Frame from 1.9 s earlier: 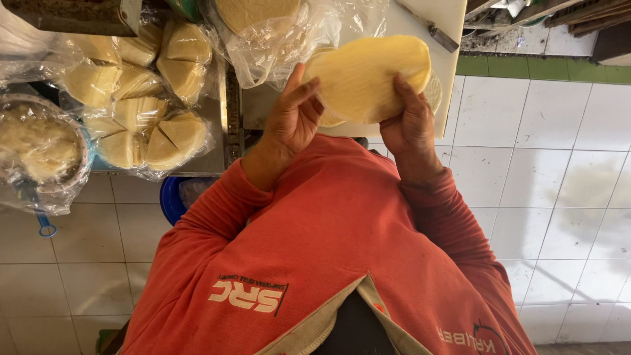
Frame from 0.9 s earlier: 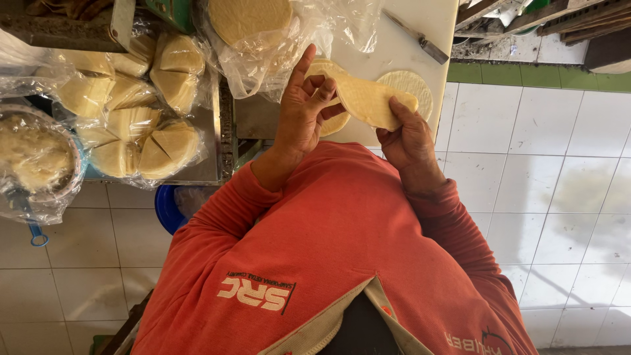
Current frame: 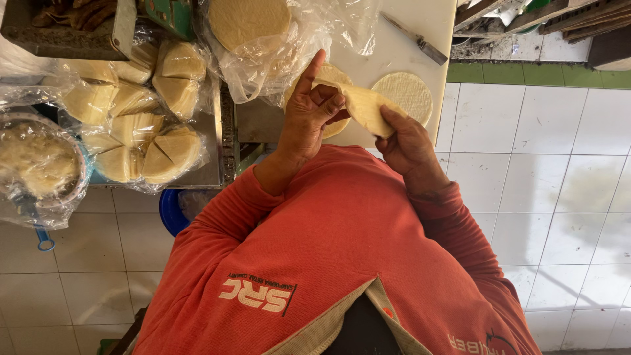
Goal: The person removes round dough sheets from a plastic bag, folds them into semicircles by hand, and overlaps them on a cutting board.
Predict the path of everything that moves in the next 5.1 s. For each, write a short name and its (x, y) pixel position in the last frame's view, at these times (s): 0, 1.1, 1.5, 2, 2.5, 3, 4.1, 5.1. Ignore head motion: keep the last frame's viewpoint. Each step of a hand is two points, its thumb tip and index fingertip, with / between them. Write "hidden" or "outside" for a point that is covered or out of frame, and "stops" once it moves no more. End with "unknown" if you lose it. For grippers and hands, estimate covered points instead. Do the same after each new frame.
thin bunch of round dough sheets: (369, 106) (363, 104) (359, 105) (338, 106) (302, 106) (282, 104) (265, 110) (364, 111)
round dough sheet: hidden hidden hidden (371, 114) (396, 123) (421, 121) (400, 96) (402, 98)
left hand: (341, 100)/(322, 54) (347, 106)/(346, 77) (357, 101)/(363, 99) (324, 98)/(330, 104) (273, 87)/(282, 85) (257, 86)/(265, 83) (249, 94)/(255, 93) (335, 99)/(350, 102)
right hand: (389, 107)/(377, 111) (389, 104)/(379, 103) (361, 115)/(366, 105) (376, 112)/(369, 108) (426, 119)/(414, 111) (445, 117)/(433, 110) (368, 98)/(369, 92) (371, 106)/(377, 87)

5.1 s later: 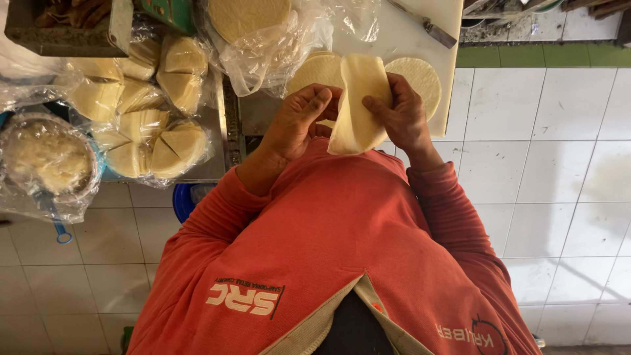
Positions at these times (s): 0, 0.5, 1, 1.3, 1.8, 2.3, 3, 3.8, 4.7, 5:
thin bunch of round dough sheets: (359, 105) (360, 109) (359, 110) (356, 116) (350, 108) (346, 109) (334, 101) (341, 101) stops
left hand: (325, 93)/(342, 95) (326, 105)/(334, 107) (326, 110)/(334, 113) (343, 107)/(352, 110) (345, 101)/(352, 102) (335, 85)/(343, 85) (346, 121)/(341, 102) (341, 117)/(350, 113) (339, 107)/(346, 110) (345, 111)/(348, 110)
right hand: (366, 99)/(373, 78) (366, 102)/(379, 78) (365, 102)/(377, 76) (349, 108)/(352, 87) (372, 111)/(357, 103) (360, 129)/(360, 125) (350, 105)/(339, 107) (354, 110)/(347, 112) (365, 106)/(359, 105) (354, 111)/(356, 103)

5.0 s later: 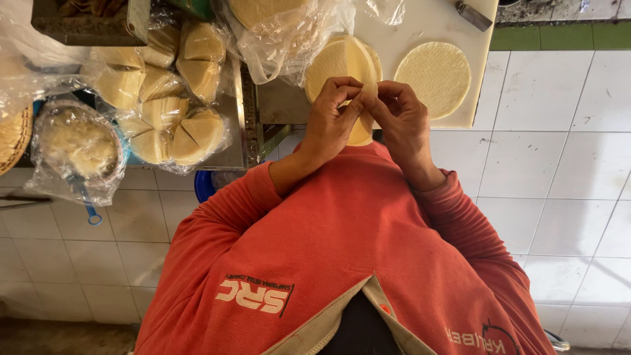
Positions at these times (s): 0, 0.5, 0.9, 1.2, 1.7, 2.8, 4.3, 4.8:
thin bunch of round dough sheets: (363, 91) (370, 84) (373, 84) (350, 86) (332, 59) (269, 61) (346, 85) (374, 97)
round dough sheet: hidden hidden hidden (392, 84) (385, 72) (444, 84) (429, 86) (429, 86)
left hand: (363, 100)/(367, 98) (367, 94)/(366, 90) (367, 83)/(369, 87) (317, 74)/(321, 73) (310, 71)/(311, 77) (237, 52)/(244, 58) (331, 60)/(346, 66) (365, 91)/(364, 86)
right hand: (373, 100)/(375, 91) (379, 93)/(384, 92) (399, 80)/(391, 83) (422, 85)/(413, 83) (419, 84)/(405, 81) (415, 73)/(416, 76) (348, 122)/(356, 103) (362, 121)/(370, 113)

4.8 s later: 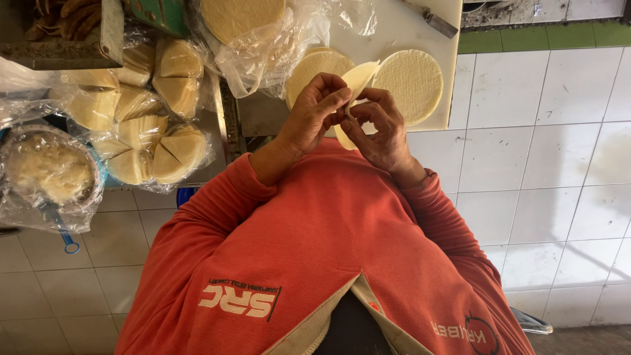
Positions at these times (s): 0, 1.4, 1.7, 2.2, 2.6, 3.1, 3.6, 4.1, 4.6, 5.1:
thin bunch of round dough sheets: (355, 97) (350, 96) (349, 101) (350, 105) (360, 90) (359, 89) (340, 97) (267, 97) (260, 99) (268, 97)
round dough sheet: hidden hidden hidden hidden hidden hidden (411, 100) (441, 108) (426, 71) (423, 67)
left hand: (345, 91)/(344, 86) (340, 86)/(350, 103) (334, 81)/(337, 105) (345, 96)/(348, 109) (346, 102)/(354, 108) (358, 92)/(357, 96) (317, 67)/(319, 72) (239, 70)/(244, 66) (226, 79)/(231, 78) (246, 84)/(247, 85)
right hand: (345, 121)/(352, 113) (353, 126)/(359, 126) (348, 134)/(359, 139) (364, 110)/(366, 105) (372, 97)/(363, 99) (366, 101)/(367, 97) (413, 88)/(399, 80) (456, 100)/(445, 95) (383, 72)/(386, 74) (363, 72)/(372, 67)

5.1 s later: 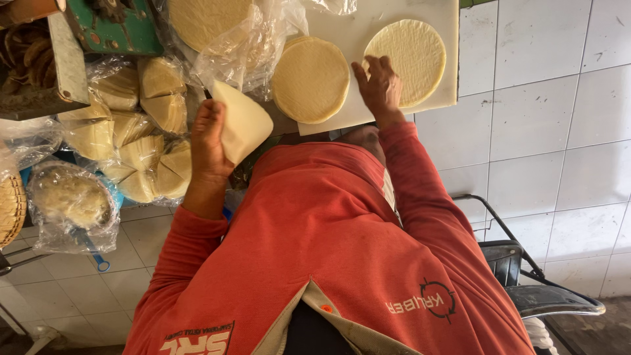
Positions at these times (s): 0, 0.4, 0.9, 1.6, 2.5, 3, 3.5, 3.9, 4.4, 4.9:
thin bunch of round dough sheets: (241, 121) (318, 104) (342, 123) (373, 68) (381, 58) (383, 57) (386, 63) stops
stack of round dough sheets: (310, 80) (310, 80) (310, 80) (310, 80) (310, 80) (310, 80) (310, 80) (310, 80) (289, 80) (285, 84)
left hand: (220, 110)/(222, 109) (344, 134)/(344, 129) (308, 87)/(337, 91) (349, 77)/(350, 71) (357, 99)/(370, 85) (360, 104)/(375, 86) (362, 107)/(377, 87) (350, 99)/(357, 79) (289, 81)/(270, 56) (292, 70)/(269, 53)
right hand: (352, 65)/(363, 57) (340, 101)/(315, 103) (370, 111)/(352, 96) (413, 75)/(408, 67) (411, 83)/(406, 76) (418, 78)/(416, 70) (415, 76)/(423, 54) (378, 88)/(388, 59) (328, 92)/(336, 66) (329, 94)/(338, 70)

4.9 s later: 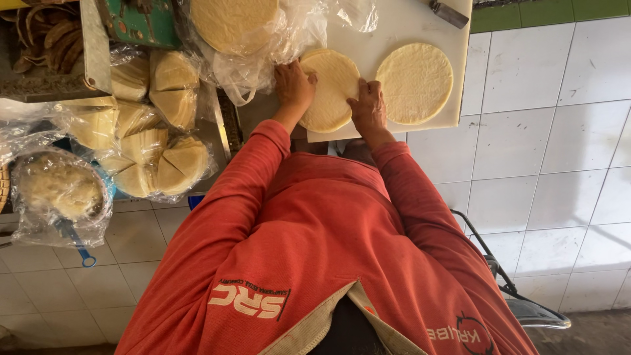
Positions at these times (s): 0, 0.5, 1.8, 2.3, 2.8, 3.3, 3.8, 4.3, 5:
stack of round dough sheets: (326, 90) (336, 95) (417, 108) (404, 100) (398, 92) (391, 98) (351, 95) (278, 95) (270, 107)
round dough sheet: hidden hidden hidden hidden hidden hidden (388, 103) (427, 120) (412, 77)
left hand: (315, 76)/(294, 56) (324, 83)/(319, 75) (386, 100)/(384, 93) (372, 99)/(374, 86) (368, 100)/(369, 87) (370, 108)/(362, 87) (327, 87)/(336, 88) (249, 87)/(256, 79) (239, 102)/(247, 98)
right hand: (350, 102)/(361, 80) (346, 94)/(356, 81) (380, 130)/(392, 99) (390, 127)/(378, 104) (380, 132)/(380, 105) (383, 102)/(378, 95) (412, 89)/(400, 79) (456, 110)/(444, 101) (380, 73)/(387, 65)

